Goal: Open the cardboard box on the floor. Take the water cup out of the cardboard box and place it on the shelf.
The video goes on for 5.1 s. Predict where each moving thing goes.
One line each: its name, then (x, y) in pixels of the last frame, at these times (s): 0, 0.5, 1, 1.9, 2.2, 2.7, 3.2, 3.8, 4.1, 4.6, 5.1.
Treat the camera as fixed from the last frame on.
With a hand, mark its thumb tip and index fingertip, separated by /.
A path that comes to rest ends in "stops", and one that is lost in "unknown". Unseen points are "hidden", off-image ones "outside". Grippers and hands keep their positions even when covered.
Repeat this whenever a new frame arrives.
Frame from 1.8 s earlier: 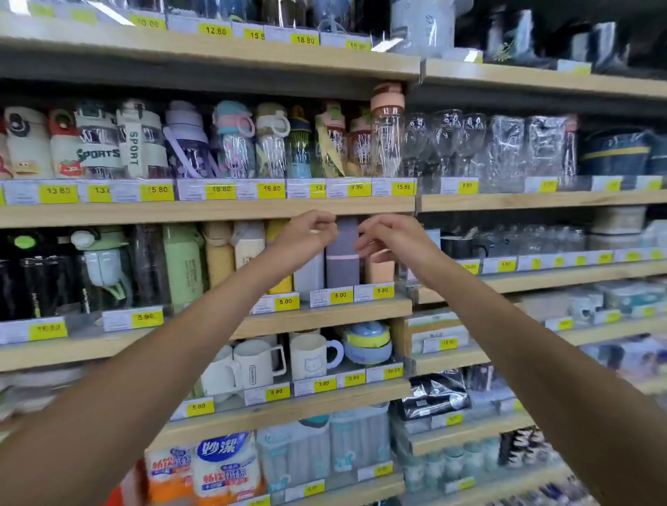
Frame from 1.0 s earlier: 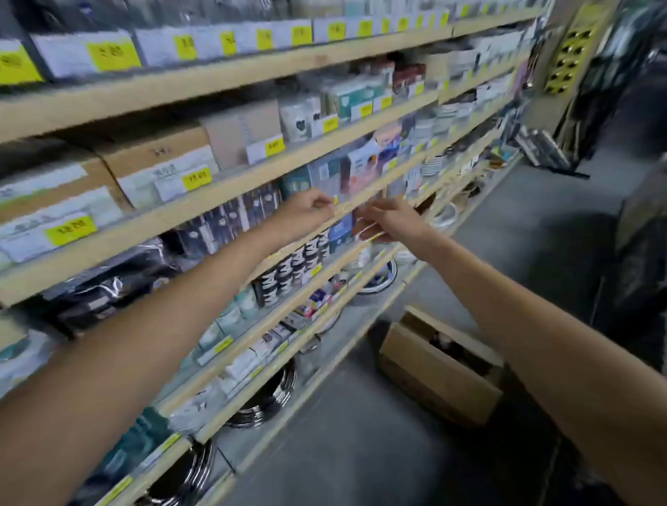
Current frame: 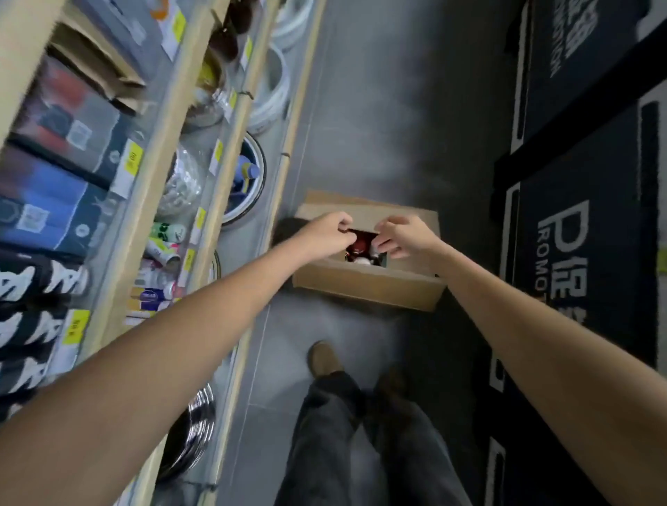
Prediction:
brown cardboard box: (367, 254) (367, 254) (366, 252) (364, 261) (364, 255) (367, 251) (369, 234) (364, 247) (365, 235) (380, 241) (368, 243)
left hand: (355, 234)/(352, 223) (377, 271)/(374, 260) (368, 281)/(366, 280) (356, 294)/(351, 289) (361, 257)/(360, 254) (367, 233)/(362, 223) (377, 194)/(372, 174) (370, 210)/(370, 196) (375, 232)/(374, 214) (428, 258)/(428, 243) (383, 265)/(376, 246)
right hand: (381, 226)/(372, 231) (399, 263)/(394, 265) (388, 286)/(386, 284) (376, 292)/(379, 292) (378, 255)/(376, 253) (393, 236)/(394, 228) (396, 201)/(403, 187) (386, 219)/(391, 201) (404, 229)/(407, 202) (451, 270)/(470, 251) (414, 270)/(442, 260)

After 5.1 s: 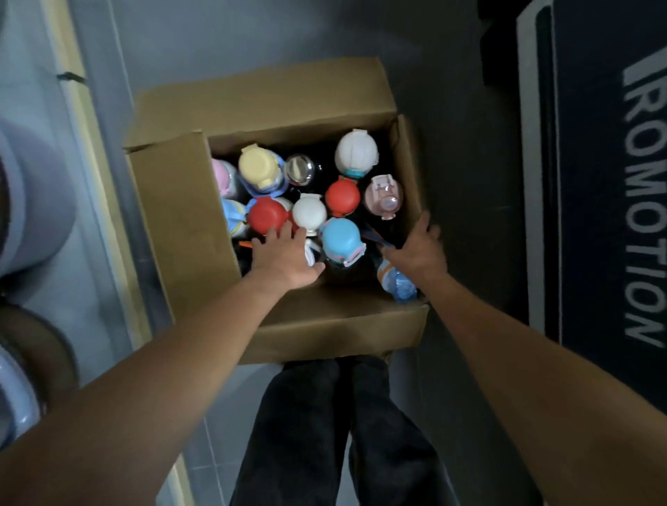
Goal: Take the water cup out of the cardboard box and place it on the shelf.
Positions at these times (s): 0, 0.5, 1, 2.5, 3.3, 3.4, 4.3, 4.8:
brown cardboard box: (287, 219) (291, 220) (291, 208) (330, 205) (298, 213) stops
left hand: (323, 262)/(302, 224) (215, 263)/(173, 226) (196, 281)/(138, 256) (190, 270)/(169, 252) (320, 309)/(309, 294) (343, 313)/(335, 301) (385, 300)/(389, 274) (380, 329)/(387, 292)
right hand: (383, 247)/(428, 211) (239, 253)/(256, 206) (208, 256)/(203, 212) (250, 255)/(252, 216) (353, 296)/(361, 266) (371, 301)/(377, 274) (405, 289)/(407, 261) (389, 280)/(402, 251)

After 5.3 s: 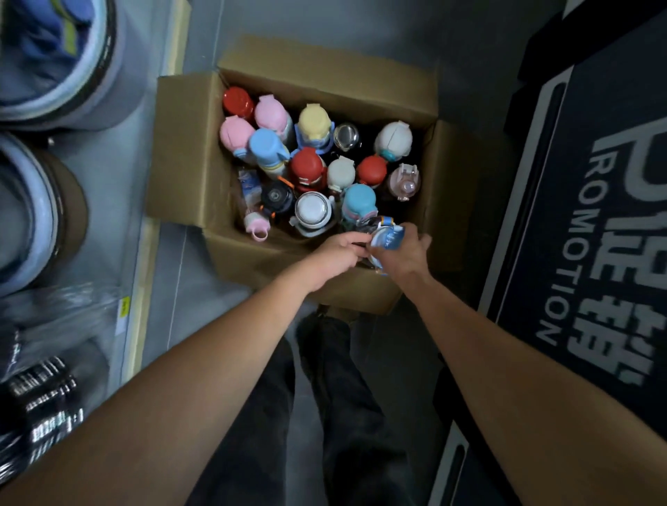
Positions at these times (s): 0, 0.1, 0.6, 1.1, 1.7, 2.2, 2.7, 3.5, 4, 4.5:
clear bottle with blue and orange lid and strap: (386, 242) (381, 247) (247, 352) hidden hidden hidden hidden hidden hidden hidden
left hand: (348, 264)/(372, 243) (345, 263)/(367, 243) (258, 390)/(202, 285) unknown
right hand: (371, 248)/(398, 226) (367, 251)/(394, 224) (240, 332)/(256, 308) unknown

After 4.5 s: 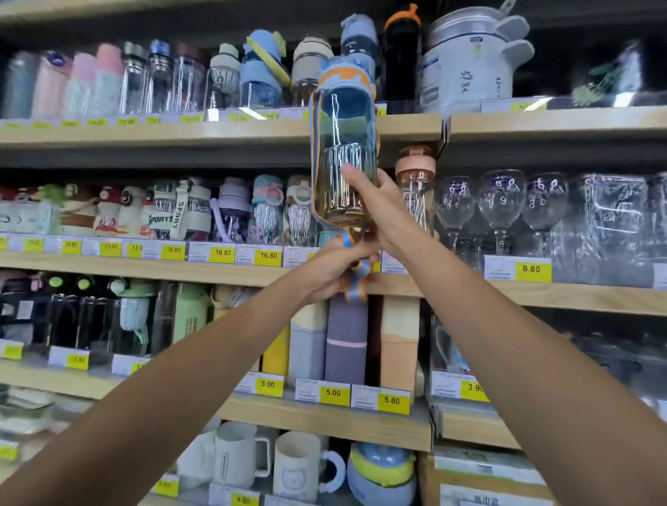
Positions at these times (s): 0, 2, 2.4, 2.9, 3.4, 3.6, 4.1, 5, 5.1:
clear bottle with blue and orange lid and strap: (345, 148) (316, 194) (312, 197) (310, 203) (368, 202) (369, 203) (369, 201) hidden hidden
right hand: (336, 166)/(345, 173) (322, 240)/(350, 193) (320, 240)/(347, 201) (346, 206)/(355, 192) (393, 215)/(429, 200) (393, 215)/(424, 204) (401, 215)/(429, 203) outside outside

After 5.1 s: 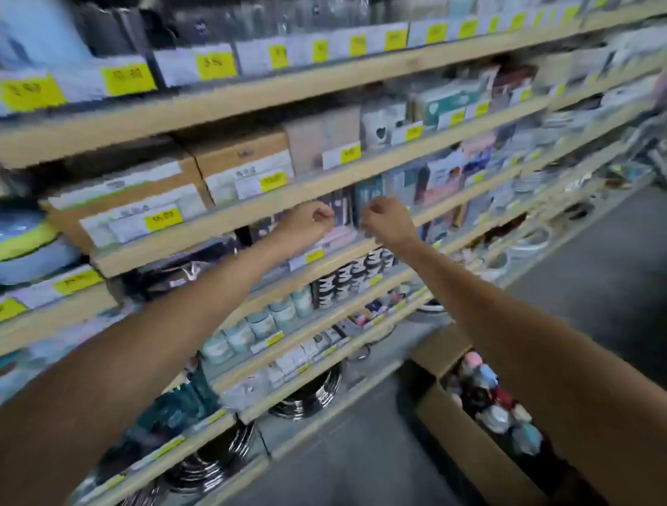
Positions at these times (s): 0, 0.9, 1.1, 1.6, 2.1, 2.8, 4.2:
clear cup with teal and pink lid: (525, 440) (525, 440) (525, 440) (535, 440) (526, 453) (545, 453) (303, 308)
left hand: (329, 222)/(333, 218) (544, 406)/(544, 406) (534, 428)/(526, 416) (532, 432)/(530, 436) (527, 429)/(530, 445) (533, 432)/(535, 438) (316, 293)/(308, 287)
right hand: (364, 213)/(361, 223) (588, 422)/(579, 425) (562, 440)/(557, 440) (540, 439)/(551, 455) (527, 442)/(538, 458) (541, 447)/(557, 454) (306, 255)/(304, 256)

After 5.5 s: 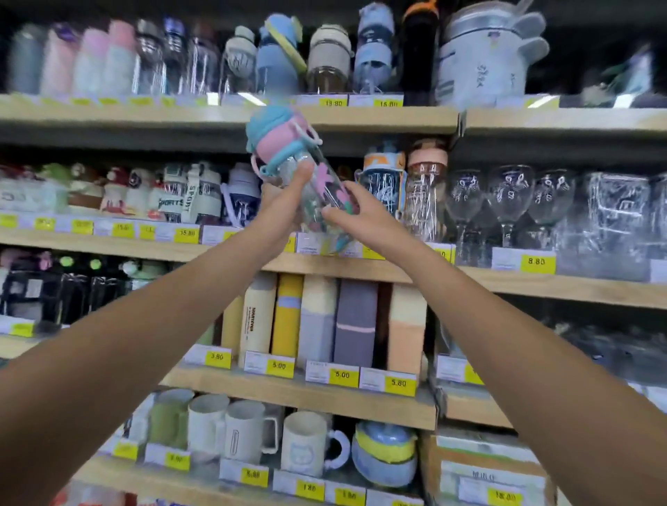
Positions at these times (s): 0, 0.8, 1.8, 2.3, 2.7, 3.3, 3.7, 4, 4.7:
clear cup with teal and pink lid: (302, 175) (311, 176) (328, 189) (324, 189) (320, 191) (318, 193) hidden hidden hidden
left hand: (311, 165)/(305, 174) (331, 187)/(298, 169) (348, 180)/(326, 189) (346, 186)/(331, 196) (346, 199)/(330, 202) (372, 271)/(367, 255) (599, 498)/(608, 502) outside unknown
right hand: (322, 210)/(327, 190) (324, 213)/(330, 206) (342, 207)/(342, 203) (341, 212)/(339, 206) (345, 216)/(344, 213) (404, 275)/(392, 265) outside outside unknown

